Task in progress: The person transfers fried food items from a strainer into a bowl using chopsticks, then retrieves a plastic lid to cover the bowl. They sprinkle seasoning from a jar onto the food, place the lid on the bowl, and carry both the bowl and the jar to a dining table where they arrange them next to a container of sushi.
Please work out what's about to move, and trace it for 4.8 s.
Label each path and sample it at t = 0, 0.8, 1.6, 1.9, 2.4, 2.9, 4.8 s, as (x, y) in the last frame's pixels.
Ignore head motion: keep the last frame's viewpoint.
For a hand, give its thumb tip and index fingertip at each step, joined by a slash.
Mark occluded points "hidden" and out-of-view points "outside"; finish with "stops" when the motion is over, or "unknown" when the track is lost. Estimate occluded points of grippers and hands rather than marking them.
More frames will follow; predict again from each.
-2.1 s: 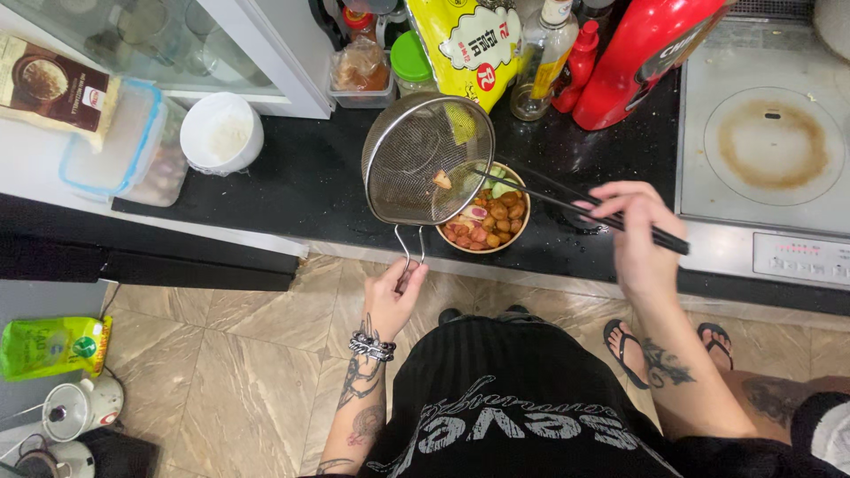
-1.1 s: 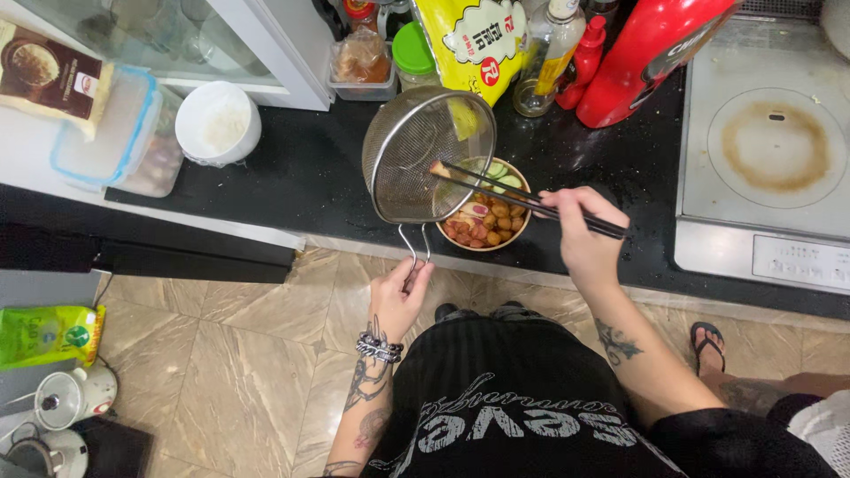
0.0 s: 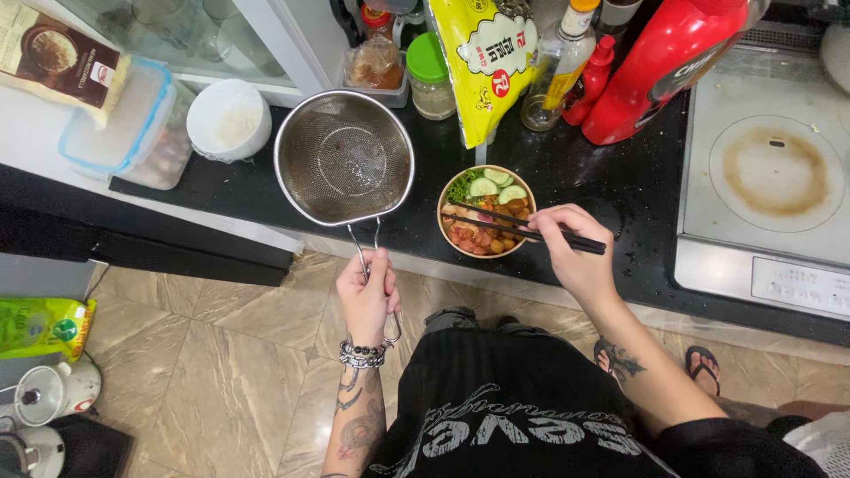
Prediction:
metal mesh strainer: (344, 159) (546, 358) outside outside outside outside outside
pair of black chopsticks: (523, 227) outside outside outside outside outside hidden
left hand: (382, 252)/(389, 267) (421, 395)/(412, 400) outside outside outside outside outside
right hand: (546, 216)/(538, 224) outside outside outside outside outside unknown

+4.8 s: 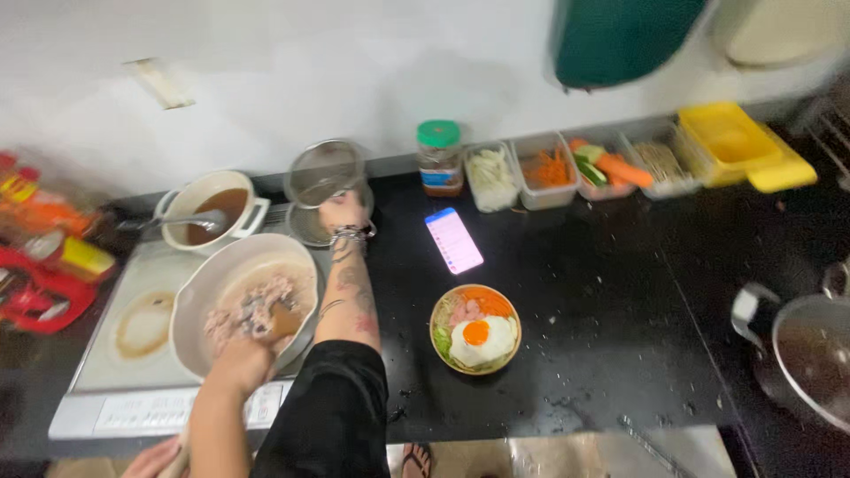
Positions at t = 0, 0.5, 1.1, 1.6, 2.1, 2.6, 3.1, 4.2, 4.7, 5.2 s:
left hand: (351, 178)/(347, 193) (330, 175)/(329, 186) (602, 348)/(599, 336) outside outside outside outside unknown

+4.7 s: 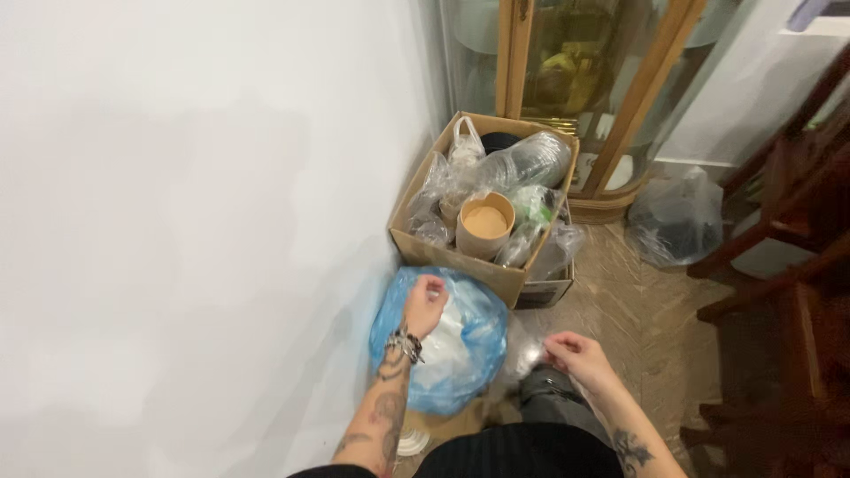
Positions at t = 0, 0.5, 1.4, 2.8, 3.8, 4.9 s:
clear plastic bag of stacked lids: (521, 165) (521, 165) (518, 173) (529, 183) (526, 173) (520, 167)
left hand: (447, 289)/(441, 281) (442, 238)/(435, 222) (464, 235)/(461, 226) (532, 250)/(529, 250) (527, 233)/(525, 233) (451, 216)/(459, 217)
right hand: (545, 339)/(541, 343) (518, 242)/(517, 248) (493, 232)/(491, 228) (547, 187)/(540, 184) (544, 187)/(537, 183) (527, 195)/(523, 185)

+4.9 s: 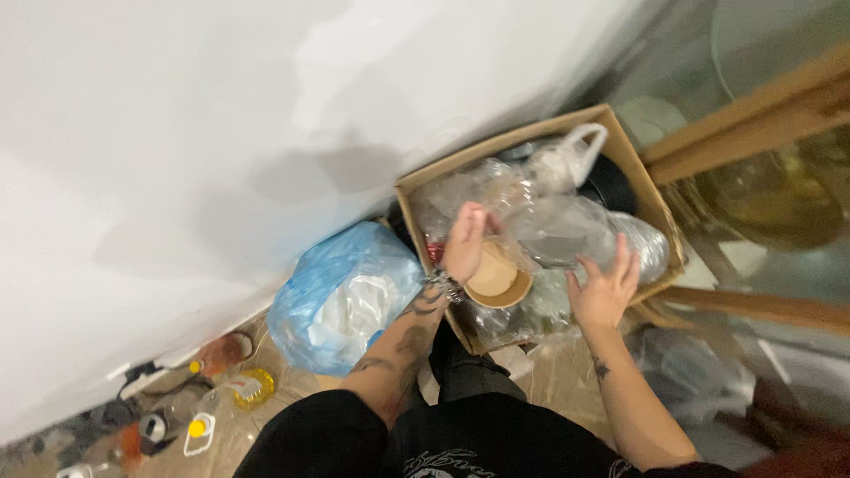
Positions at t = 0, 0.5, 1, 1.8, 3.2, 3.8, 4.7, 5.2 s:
clear round plastic lid: (502, 228) (239, 303) outside outside outside outside outside outside
left hand: (480, 210)/(488, 215) (236, 340)/(254, 333) outside outside outside outside outside outside
right hand: (565, 262)/(572, 251) (313, 231)/(296, 240) (36, 435)/(46, 442) outside outside outside outside outside

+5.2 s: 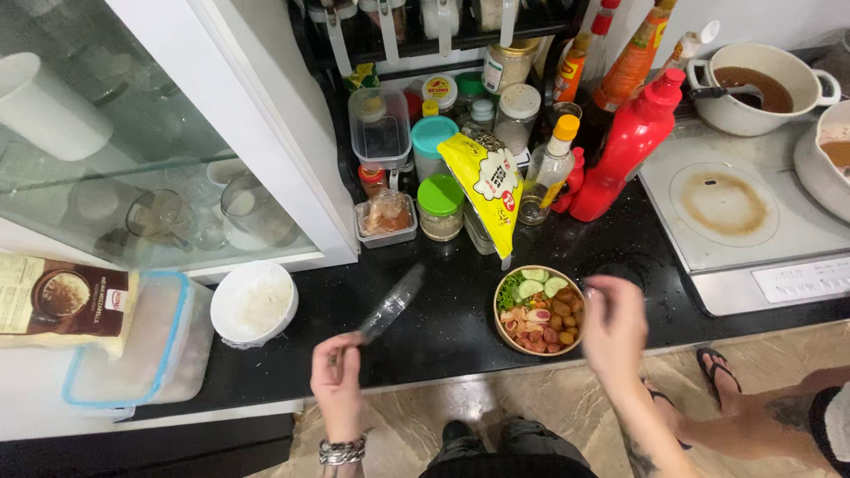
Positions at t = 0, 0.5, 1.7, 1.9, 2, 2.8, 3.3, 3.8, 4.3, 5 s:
clear round plastic lid: (392, 303) (430, 299) stops
clear jar of sesame seeds: (441, 220) (441, 225) (503, 384) (519, 411) (517, 388) (517, 441) (539, 326) (524, 311) (499, 305) (433, 325)
green jar lid: (440, 195) (436, 195) (523, 365) (545, 395) (546, 375) (598, 396) (628, 316) (655, 315) stops
left hand: (359, 350)/(353, 339) (415, 352)/(424, 339) (537, 393)/(509, 319) (530, 439)/(538, 343) (521, 430)/(524, 321) (459, 467)/(541, 431) (543, 364)/(507, 284) (526, 341)/(491, 275) (513, 333)/(471, 273) (458, 347)/(401, 308)
right hand: (579, 297)/(582, 290) (420, 219)/(448, 175) (499, 392)/(500, 313) (542, 425)/(503, 334) (559, 431)/(511, 317) (625, 447)/(593, 377) (613, 341)/(656, 319) (532, 329)/(523, 313) (498, 316)/(494, 307) (521, 294)/(517, 288)

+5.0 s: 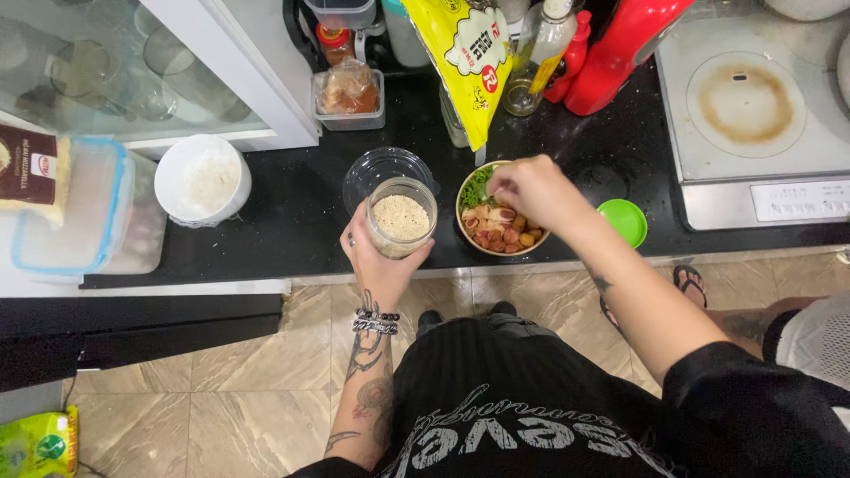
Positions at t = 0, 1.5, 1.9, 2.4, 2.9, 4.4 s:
clear jar of sesame seeds: (400, 220) (412, 225) (407, 227) (412, 224) (414, 226) (439, 239)
left hand: (429, 245)/(372, 201) (441, 251)/(382, 203) (438, 252)/(374, 206) (446, 248)/(379, 205) (447, 248)/(376, 209) (457, 278)/(418, 210)
right hand: (501, 196)/(498, 190) (519, 190)/(520, 182) (503, 197)/(500, 191) (505, 170)/(501, 160) (500, 201)/(496, 183) (610, 209)/(638, 197)

